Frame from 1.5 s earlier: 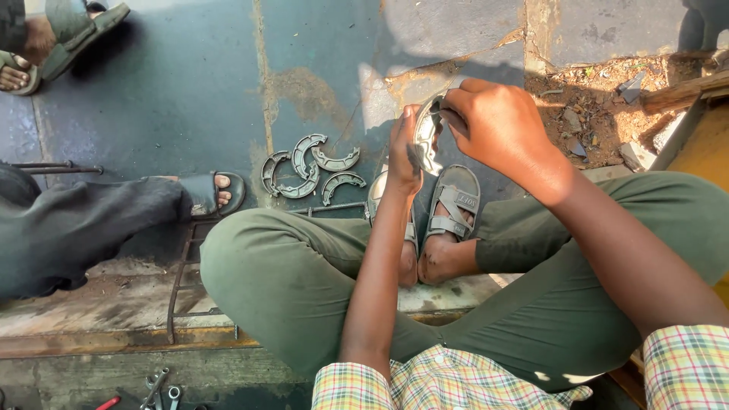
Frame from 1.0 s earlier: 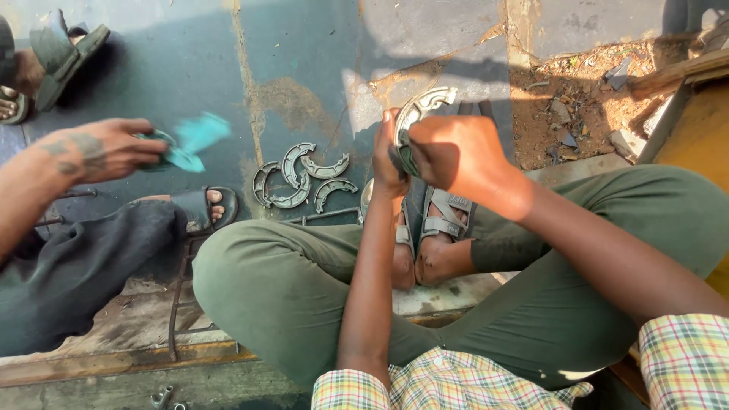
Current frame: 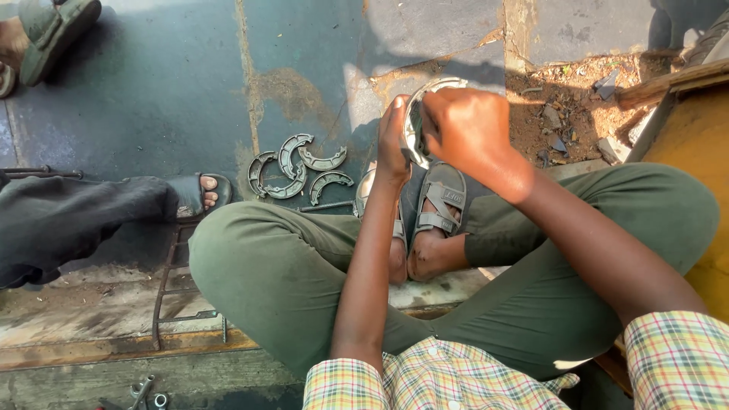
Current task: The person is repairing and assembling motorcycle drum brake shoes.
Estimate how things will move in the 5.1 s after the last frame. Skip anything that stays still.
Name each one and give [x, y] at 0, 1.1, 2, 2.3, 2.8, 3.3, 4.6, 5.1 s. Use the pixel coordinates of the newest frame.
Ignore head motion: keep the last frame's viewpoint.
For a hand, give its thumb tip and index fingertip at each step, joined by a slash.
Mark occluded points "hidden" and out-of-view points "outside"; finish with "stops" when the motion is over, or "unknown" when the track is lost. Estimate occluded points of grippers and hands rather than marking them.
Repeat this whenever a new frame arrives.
curved metal brake shoe: [415, 108] [421, 105] [409, 112] [401, 108] [411, 147] [414, 110] [397, 117] [406, 133]
small screwdriver: hidden hidden [435, 104] [407, 137] hidden hidden [506, 46] [505, 40]
left hand: [395, 100]/[421, 101] [403, 104]/[423, 110] [391, 106]/[414, 108] [380, 101]/[404, 104] [398, 105]/[428, 117] [384, 97]/[418, 104] [394, 132]/[392, 126] [397, 144]/[397, 144]
right hand: [429, 115]/[439, 112] [428, 119]/[437, 115] [445, 119]/[444, 97] [417, 140]/[419, 129] [427, 139]/[417, 127] [430, 138]/[428, 131] [496, 50]/[502, 45] [498, 43]/[506, 40]

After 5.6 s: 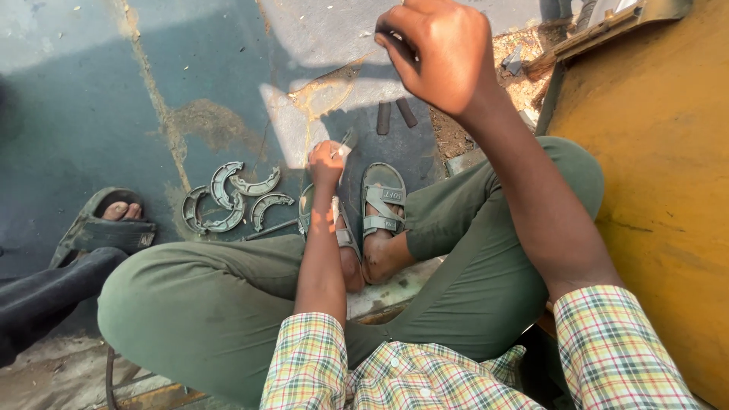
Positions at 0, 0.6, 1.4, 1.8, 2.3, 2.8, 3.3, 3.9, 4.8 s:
curved metal brake shoe: [344, 146] [344, 101] [326, 96] [318, 94] [339, 103] [354, 99] [351, 99] [348, 65] [310, 107]
small screwdriver: [393, 36] [392, 55] [336, 121] [346, 109] [359, 92] [388, 80] hidden hidden [321, 131]
left hand: [334, 153]/[334, 150] [322, 86]/[344, 99] [287, 88]/[324, 90] [276, 91]/[322, 92] [288, 85]/[342, 93] [307, 87]/[354, 92] [308, 84]/[352, 87] [331, 29]/[331, 62] [293, 98]/[299, 123]
right hand: [386, 42]/[391, 39] [385, 60]/[385, 49] [359, 138]/[334, 123] [350, 155]/[322, 135] [355, 127]/[357, 126] [374, 111]/[376, 106] [364, 108]/[375, 103] [358, 96]/[349, 84] [326, 147]/[327, 134]

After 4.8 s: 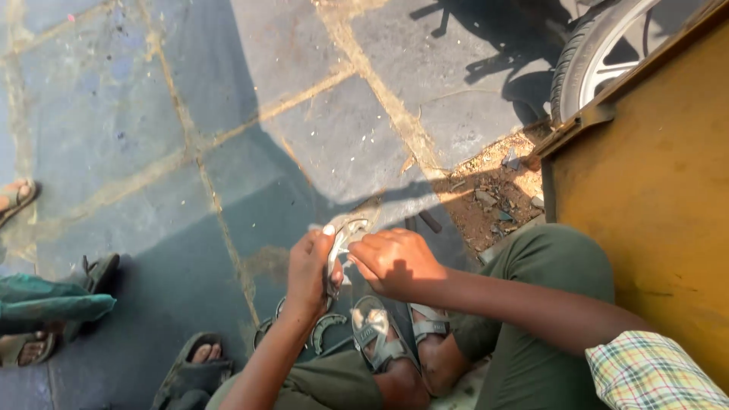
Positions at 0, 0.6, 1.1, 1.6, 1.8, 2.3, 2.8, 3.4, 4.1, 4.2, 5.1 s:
small screwdriver: [351, 255] [384, 224] [363, 243] [367, 250] [367, 246] [360, 251] [361, 247] [366, 260] [371, 228] [369, 241] [351, 269]
left hand: [327, 234]/[334, 251] [328, 235]/[334, 250] [329, 237]/[341, 251] [332, 236]/[341, 252] [327, 235]/[338, 250] [329, 236]/[341, 249] [328, 235]/[340, 249] [324, 235]/[338, 247] [322, 237]/[341, 247] [318, 237]/[340, 246] [317, 237]/[353, 246]
right hand: [357, 267]/[356, 256] [386, 233]/[382, 222] [370, 261]/[361, 246] [370, 255]/[367, 243] [371, 249]/[359, 240] [364, 257]/[353, 247] [365, 256]/[355, 247] [363, 258]/[352, 248] [363, 242]/[364, 234] [361, 248]/[363, 240] [357, 267]/[367, 267]

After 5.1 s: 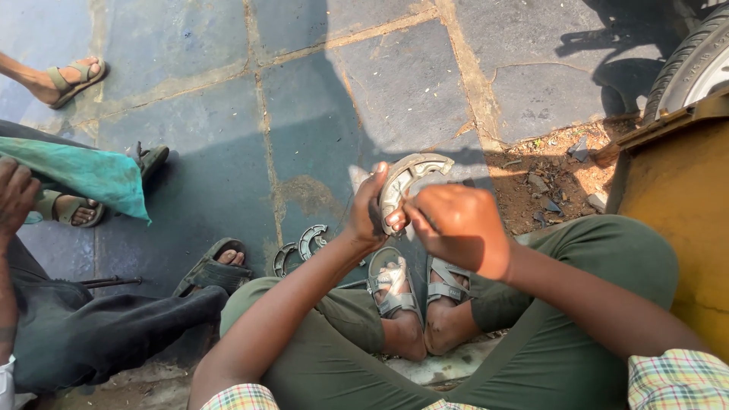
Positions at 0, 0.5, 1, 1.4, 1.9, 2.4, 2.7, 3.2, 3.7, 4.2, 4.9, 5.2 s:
small screwdriver: [408, 202] [399, 205] [396, 209] [394, 212] [392, 216] [418, 178] [402, 204] [413, 188] [425, 167] [423, 166] [401, 200] [396, 204]
left hand: [375, 165]/[408, 185] [377, 157]/[400, 174] [380, 172]/[395, 182] [371, 161]/[390, 177] [381, 163]/[395, 180] [384, 160]/[400, 179] [381, 161]/[398, 177] [381, 161]/[399, 178] [384, 162]/[403, 180] [383, 160]/[403, 179] [361, 154]/[395, 175] [364, 152]/[395, 179]
right hand: [414, 202]/[424, 204] [403, 200]/[416, 201] [398, 223]/[400, 211] [401, 218]/[404, 206] [400, 217]/[408, 214] [417, 186]/[423, 183] [410, 200]/[416, 197] [415, 193]/[421, 191] [420, 176]/[429, 175] [417, 176]/[426, 175] [406, 206]/[410, 201] [410, 210]/[411, 202]

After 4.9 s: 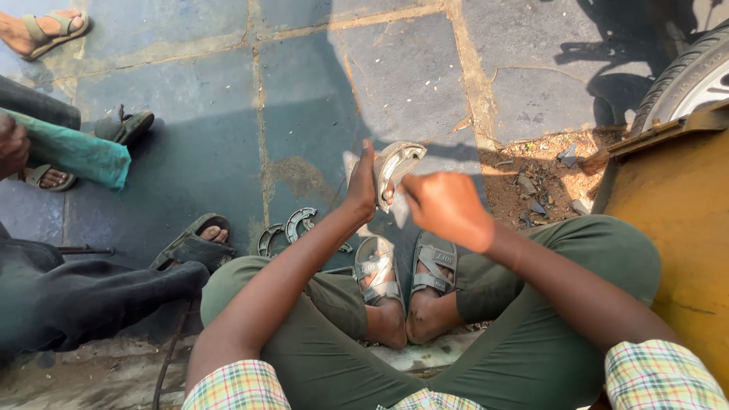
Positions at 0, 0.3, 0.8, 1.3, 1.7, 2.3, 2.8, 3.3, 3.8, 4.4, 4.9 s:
small screwdriver: [402, 188] [398, 191] [396, 191] [409, 185] [403, 182] [432, 152] [418, 161] [402, 188] [400, 187] [428, 153] [413, 185]
left hand: [363, 141]/[395, 165] [368, 138]/[395, 169] [368, 136]/[395, 162] [370, 136]/[401, 164] [365, 132]/[397, 158] [371, 136]/[400, 159] [378, 137]/[400, 164] [383, 140]/[401, 167] stops
right hand: [407, 194]/[411, 190] [411, 198]/[413, 190] [416, 204]/[415, 193] [420, 199]/[419, 189] [422, 201]/[419, 189] [437, 172]/[434, 165] [414, 168]/[431, 176] [404, 186]/[418, 192] [407, 189]/[424, 192] [422, 166]/[437, 170] [414, 185]/[428, 188]

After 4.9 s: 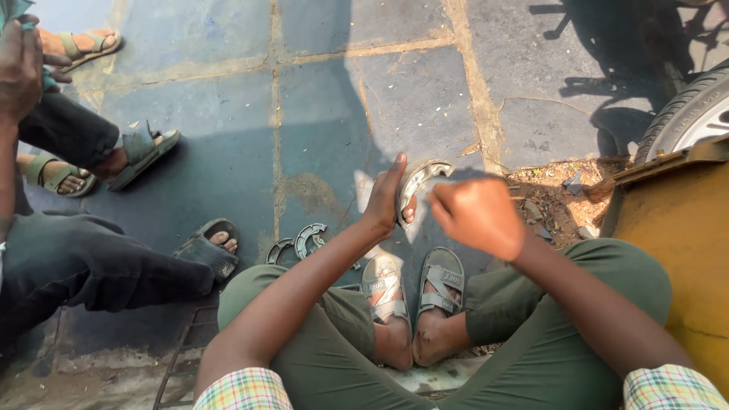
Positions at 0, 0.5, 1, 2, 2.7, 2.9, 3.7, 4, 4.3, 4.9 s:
small screwdriver: [431, 197] [421, 207] [437, 180] [428, 192] [444, 180] [444, 180] [438, 184] [440, 177] [442, 166] [430, 165]
left hand: [401, 155]/[420, 187] [397, 159]/[424, 187] [397, 151]/[422, 180] [400, 152]/[420, 182] [407, 157]/[422, 186] [405, 159]/[417, 187] [407, 157]/[410, 190] [416, 160]/[417, 187] [415, 155]/[421, 173] [399, 137]/[419, 162]
right hand: [431, 197]/[445, 201] [433, 202]/[445, 204] [436, 191]/[451, 196] [432, 195]/[445, 205] [446, 186]/[460, 193] [448, 188]/[459, 194] [438, 190]/[452, 191] [444, 182]/[447, 168] [443, 173]/[433, 146] [435, 165]/[423, 150]

